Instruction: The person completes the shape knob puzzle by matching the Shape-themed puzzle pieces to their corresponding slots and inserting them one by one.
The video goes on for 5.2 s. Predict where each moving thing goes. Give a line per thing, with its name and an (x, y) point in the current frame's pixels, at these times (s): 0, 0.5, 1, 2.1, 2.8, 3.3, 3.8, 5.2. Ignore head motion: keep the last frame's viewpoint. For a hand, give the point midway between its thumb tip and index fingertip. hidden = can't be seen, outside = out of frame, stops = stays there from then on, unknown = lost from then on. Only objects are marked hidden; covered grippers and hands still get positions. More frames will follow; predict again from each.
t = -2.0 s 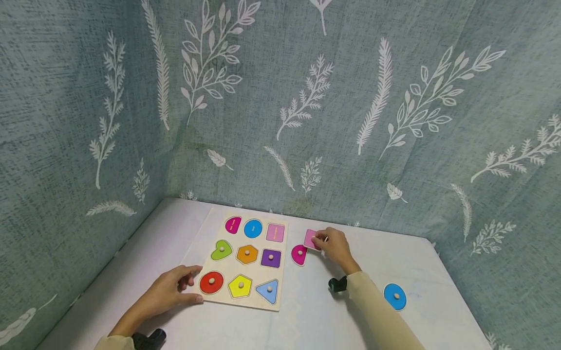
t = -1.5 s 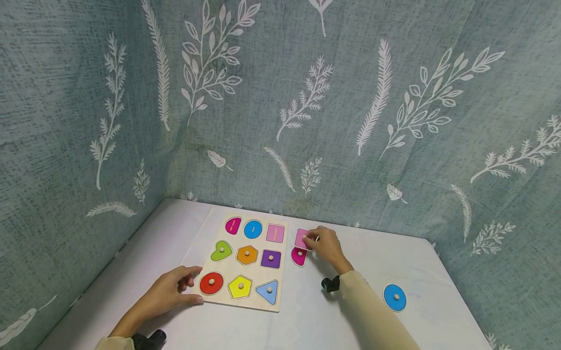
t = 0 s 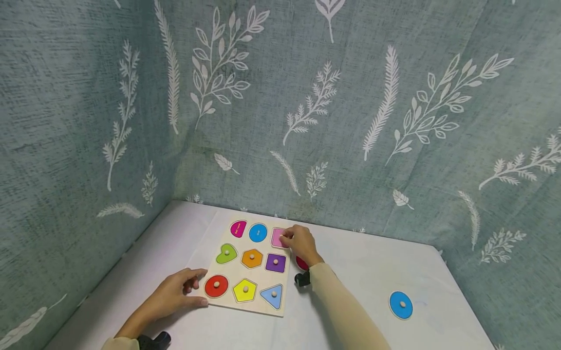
right hand: (274, 238) (274, 236) (272, 235) (306, 242) (339, 260) (360, 274) (375, 287) (393, 302)

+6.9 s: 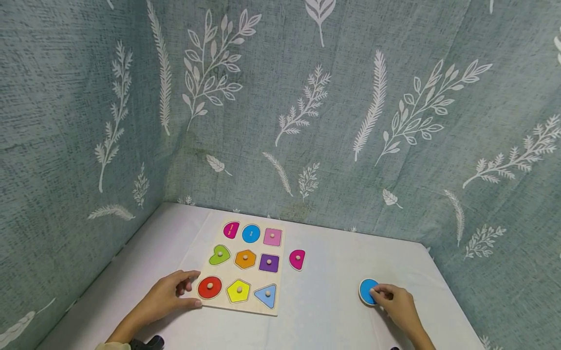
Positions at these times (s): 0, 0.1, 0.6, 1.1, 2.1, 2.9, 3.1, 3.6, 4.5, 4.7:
blue oval puzzle piece: (370, 292) (368, 291) (359, 285) (349, 280) (322, 265) (305, 257) (299, 255) (289, 250) (272, 245) (270, 244)
right hand: (363, 289) (361, 289) (352, 283) (342, 276) (316, 263) (300, 257) (294, 254) (283, 249) (267, 244) (264, 243)

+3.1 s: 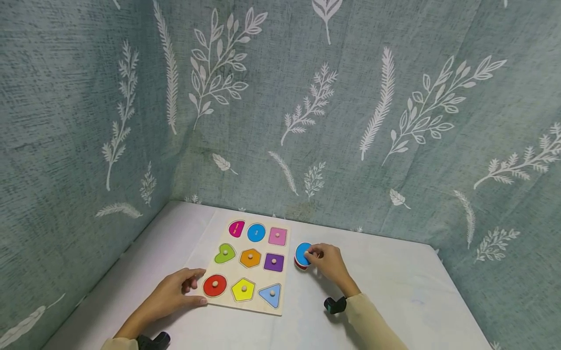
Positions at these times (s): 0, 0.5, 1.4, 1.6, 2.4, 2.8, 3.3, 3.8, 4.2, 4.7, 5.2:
blue oval puzzle piece: (304, 255) (293, 250) (277, 244) (275, 243) (262, 237) (259, 236) (256, 232) stops
right hand: (298, 254) (287, 249) (271, 243) (269, 242) (256, 238) (251, 235) (249, 231) (251, 231) (269, 237) (289, 250) (297, 259)

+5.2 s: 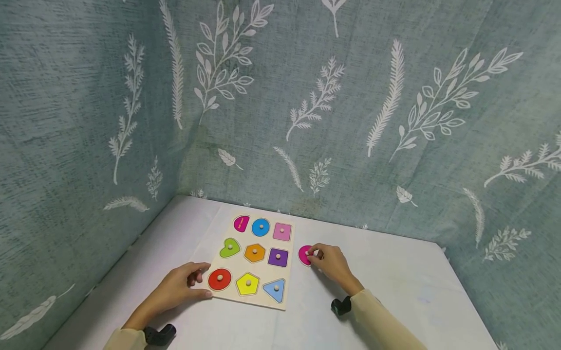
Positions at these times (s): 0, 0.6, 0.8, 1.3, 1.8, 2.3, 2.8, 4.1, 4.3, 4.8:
magenta semicircle puzzle piece: (306, 255) (306, 255) (306, 255) (305, 255) (297, 253) (288, 249) (274, 245) (243, 238) (240, 236) (239, 230)
right hand: (301, 255) (299, 254) (299, 254) (299, 253) (292, 250) (283, 245) (270, 243) (241, 238) (237, 236) (236, 230)

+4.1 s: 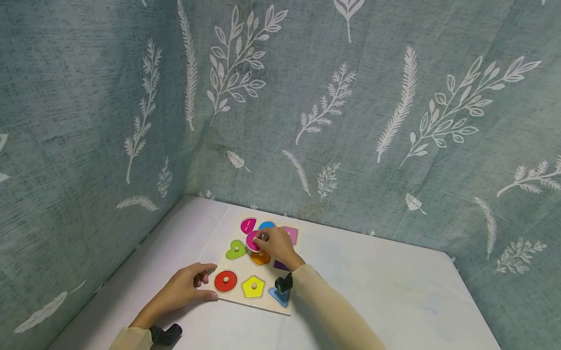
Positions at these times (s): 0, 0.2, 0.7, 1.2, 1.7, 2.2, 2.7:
magenta semicircle puzzle piece: (254, 240) (250, 238) (249, 234) (248, 228) stops
right hand: (248, 240) (244, 238) (243, 232) (241, 228) (243, 224) stops

